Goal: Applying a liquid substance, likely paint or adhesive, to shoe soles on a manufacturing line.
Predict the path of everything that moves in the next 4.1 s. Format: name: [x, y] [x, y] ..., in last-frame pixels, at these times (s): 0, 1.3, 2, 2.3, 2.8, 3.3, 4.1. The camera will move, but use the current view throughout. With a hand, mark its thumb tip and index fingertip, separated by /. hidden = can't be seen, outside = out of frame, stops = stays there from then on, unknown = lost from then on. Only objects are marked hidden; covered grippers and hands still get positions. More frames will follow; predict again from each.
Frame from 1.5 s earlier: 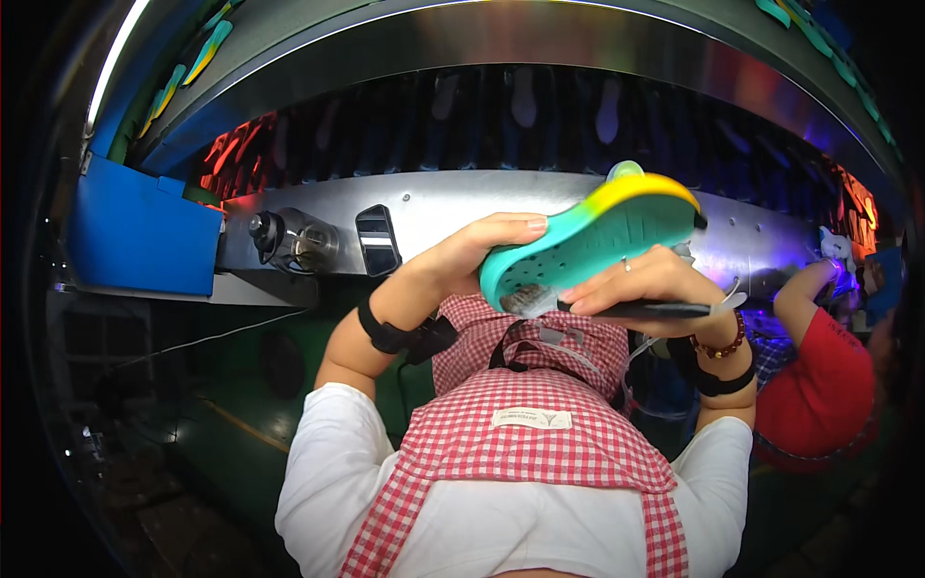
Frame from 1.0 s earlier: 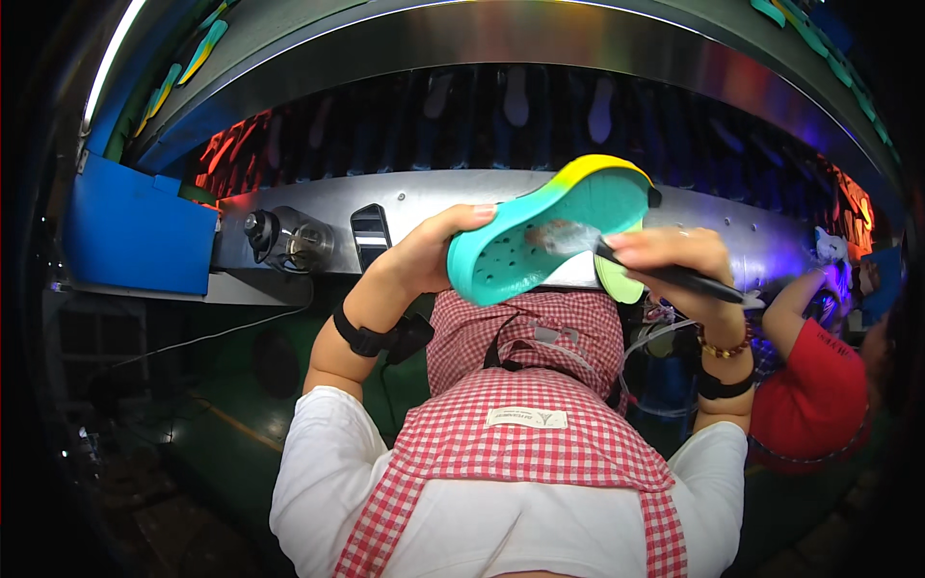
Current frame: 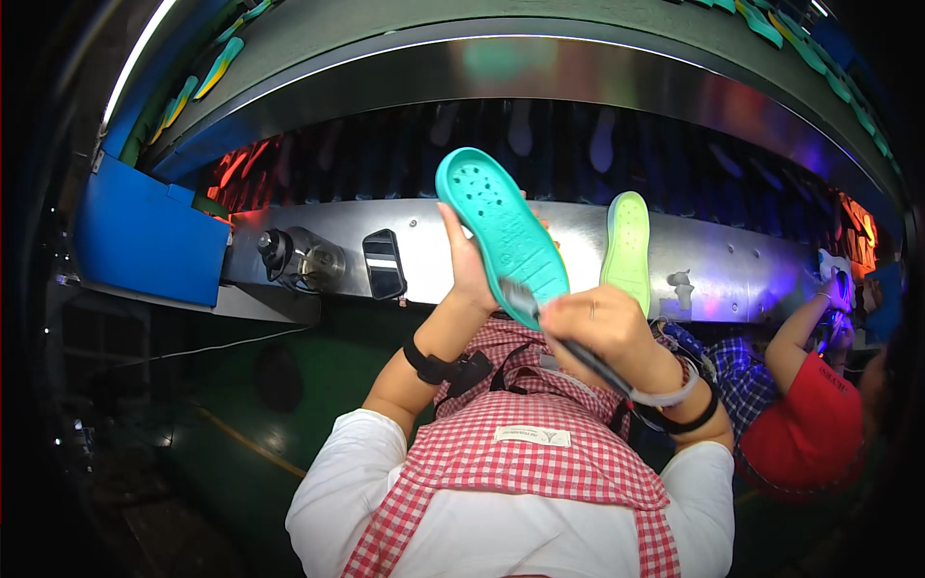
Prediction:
black-handled glue brush: [578, 350] [586, 311] [606, 329] [611, 349] [634, 323] [591, 286] [605, 237]
teal and yellow shoe sole: [503, 236] [527, 172] [586, 244] [568, 275] [542, 264] [551, 227] [531, 239]
left hand: [446, 204]/[531, 196] [460, 197]/[531, 172] [528, 208]/[575, 223] [535, 236]/[564, 251] [508, 235]/[534, 248] [497, 219]/[539, 220] [491, 237]/[526, 234]
right hand: [561, 330]/[558, 319] [575, 312]/[564, 291] [597, 342]/[580, 331] [615, 354]/[590, 348] [631, 331]/[614, 316] [580, 291]/[569, 271] [588, 233]/[584, 217]

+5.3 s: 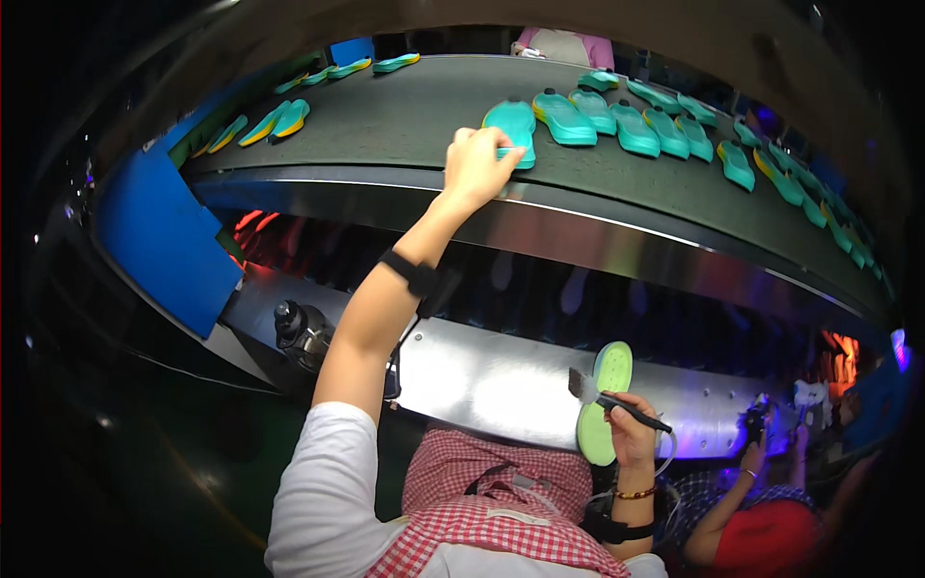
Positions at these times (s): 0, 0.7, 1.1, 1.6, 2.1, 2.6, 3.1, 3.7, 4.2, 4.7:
black-handled glue brush: [619, 405] [624, 413] [593, 366] [590, 414] [583, 443] [584, 445] [594, 420] [606, 455] [614, 467] [602, 427]
teal and yellow shoe sole: [510, 133] [527, 406] [546, 400] [520, 394] [519, 374] [500, 346] [524, 343] [586, 405] [554, 410] [526, 376]
left hand: [517, 154]/[503, 149] [500, 377]/[545, 393] [505, 367]/[564, 373] [478, 357]/[542, 365] [472, 341]/[543, 345] [433, 329]/[513, 313] [459, 334]/[539, 323] [543, 393]/[569, 394] [524, 392]/[541, 396] [483, 335]/[546, 341]
right hand: [615, 412]/[617, 395] [620, 419]/[617, 402] [578, 369]/[579, 356] [571, 423]/[567, 408] [570, 437]/[565, 421] [581, 446]/[577, 432] [598, 427]/[591, 411] [588, 470]/[579, 456] [611, 472]/[600, 459] [594, 436]/[594, 420]

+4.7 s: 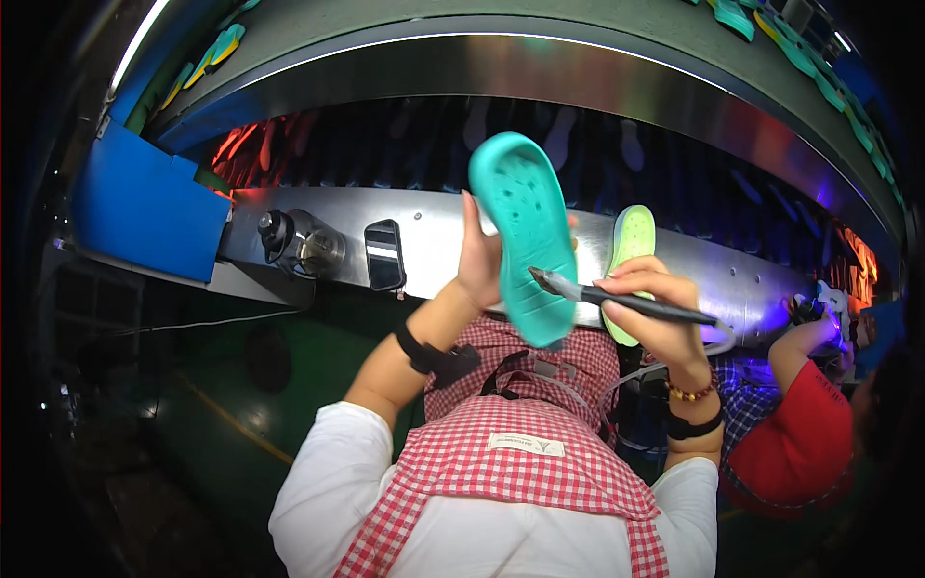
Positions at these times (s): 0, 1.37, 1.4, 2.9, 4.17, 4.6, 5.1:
black-handled glue brush: [622, 299] [604, 319] [603, 320] [641, 326] [659, 276] [671, 274] [605, 280]
teal and yellow shoe sole: [526, 238] [534, 181] [533, 183] [554, 259] [262, 16] stops
teal and yellow shoe sole: hidden hidden hidden hidden outside [444, 12] [546, 275]
left hand: [470, 194]/[546, 196] [477, 192]/[547, 173] [478, 189]/[549, 171] [534, 225]/[563, 236] outside [353, 84]/[361, 64] [471, 239]/[544, 242]
right hand: [613, 310]/[612, 289] [597, 328]/[591, 308] [597, 324]/[592, 303] [640, 334]/[615, 316] [655, 281]/[652, 260] [663, 280]/[662, 260] [595, 286]/[589, 268]

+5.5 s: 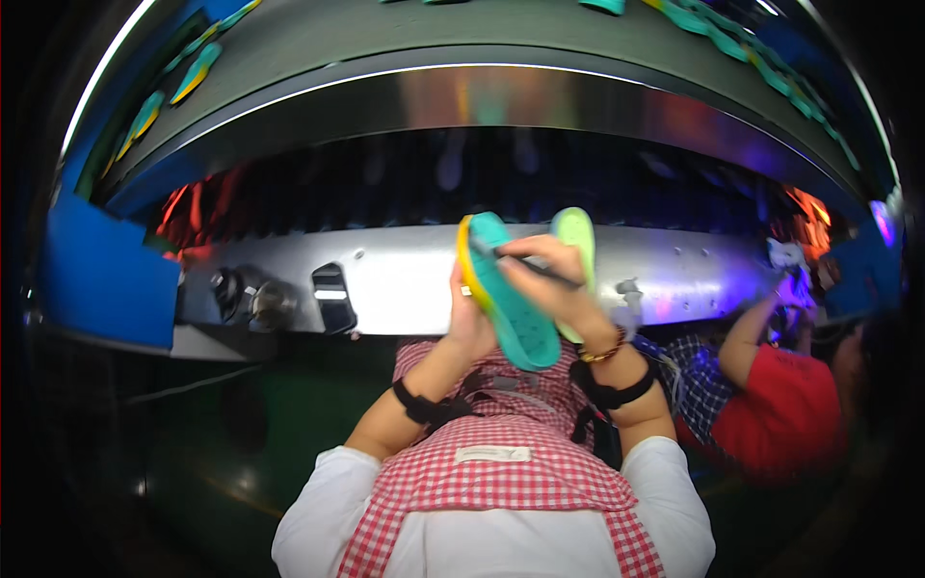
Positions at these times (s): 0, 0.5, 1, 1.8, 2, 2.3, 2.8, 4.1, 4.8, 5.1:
black-handled glue brush: [525, 263] [520, 284] [543, 269] [534, 304] [525, 363] [541, 347] [526, 308] [564, 357] [513, 358] [521, 368]
teal and yellow shoe sole: [506, 292] [475, 294] [454, 282] [422, 250] [401, 255] [401, 247] [470, 209] [427, 262] [430, 271] [397, 253]
left hand: [443, 264]/[501, 253] [417, 263]/[479, 255] [397, 250]/[470, 241] [341, 252]/[433, 214] [323, 261]/[406, 217] [321, 254]/[407, 210] [376, 254]/[452, 224] [347, 237]/[421, 232] [349, 246]/[438, 214] [312, 241]/[402, 199]
right hand: [508, 267]/[505, 250] [503, 299]/[493, 282] [510, 300]/[498, 281] [520, 338]/[510, 317] [517, 365]/[503, 348] [531, 355]/[519, 340] [527, 318]/[513, 300] [556, 370]/[545, 349] [503, 354]/[490, 337] [515, 371]/[502, 358]

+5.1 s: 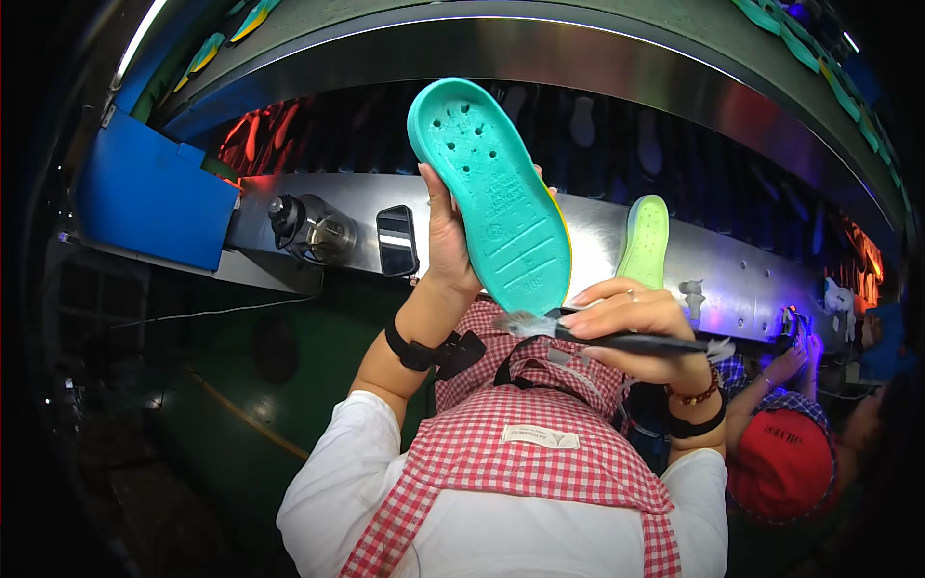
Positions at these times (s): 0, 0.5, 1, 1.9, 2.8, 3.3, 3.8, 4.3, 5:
black-handled glue brush: [601, 338] [615, 269] [603, 284] [649, 303] [681, 244] [692, 277] [688, 285] [688, 278] [643, 260]
teal and yellow shoe sole: [491, 198] [540, 157] [553, 136] [557, 243] outside [287, 1] stops
teal and yellow shoe sole: hidden hidden hidden hidden outside outside outside outside [552, 250]
left hand: [413, 165]/[515, 142] [465, 174]/[533, 152] [480, 149]/[542, 139] [543, 216]/[564, 219] [266, 22]/outside outside outside outside [506, 213]/[564, 220]
right hand: [593, 339]/[587, 323] [596, 292]/[590, 269] [594, 308]/[591, 285] [652, 313]/[629, 296] [689, 252]/[683, 230] [690, 278]/[688, 262] [686, 283]/[682, 269] [679, 279]/[679, 262] [633, 268]/[631, 246]

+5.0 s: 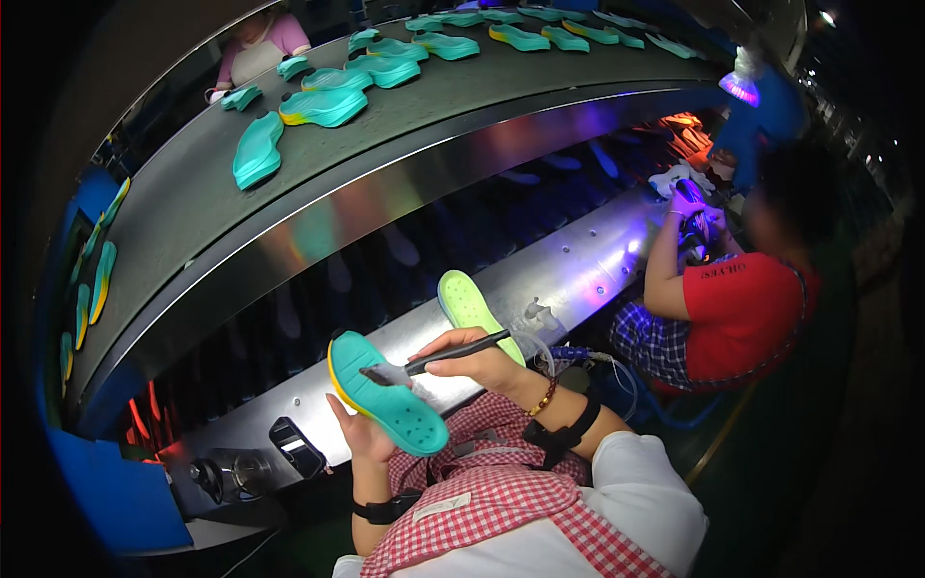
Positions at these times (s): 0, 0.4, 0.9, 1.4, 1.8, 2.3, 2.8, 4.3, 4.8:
black-handled glue brush: [437, 357] [430, 355] [392, 364] [418, 404] [418, 369] [440, 386] [449, 389] [475, 428] [454, 452]
teal and yellow shoe sole: [384, 393] [408, 390] [405, 381] [391, 394] [370, 385] [323, 385] [310, 387] [343, 404] [346, 409]
left hand: [329, 395]/[373, 367] [343, 383]/[386, 350] [335, 384]/[371, 346] [324, 382]/[370, 346] [298, 383]/[348, 339] [257, 416]/[296, 352] [243, 414]/[283, 350] [264, 406]/[306, 387] [279, 412]/[325, 361]
right hand: [433, 369]/[419, 354] [425, 363]/[413, 355] [386, 373]/[375, 364] [412, 409]/[395, 400] [424, 399]/[403, 387] [440, 418]/[421, 408] [447, 410]/[426, 404] [474, 437]/[450, 429] [438, 447]/[422, 445]

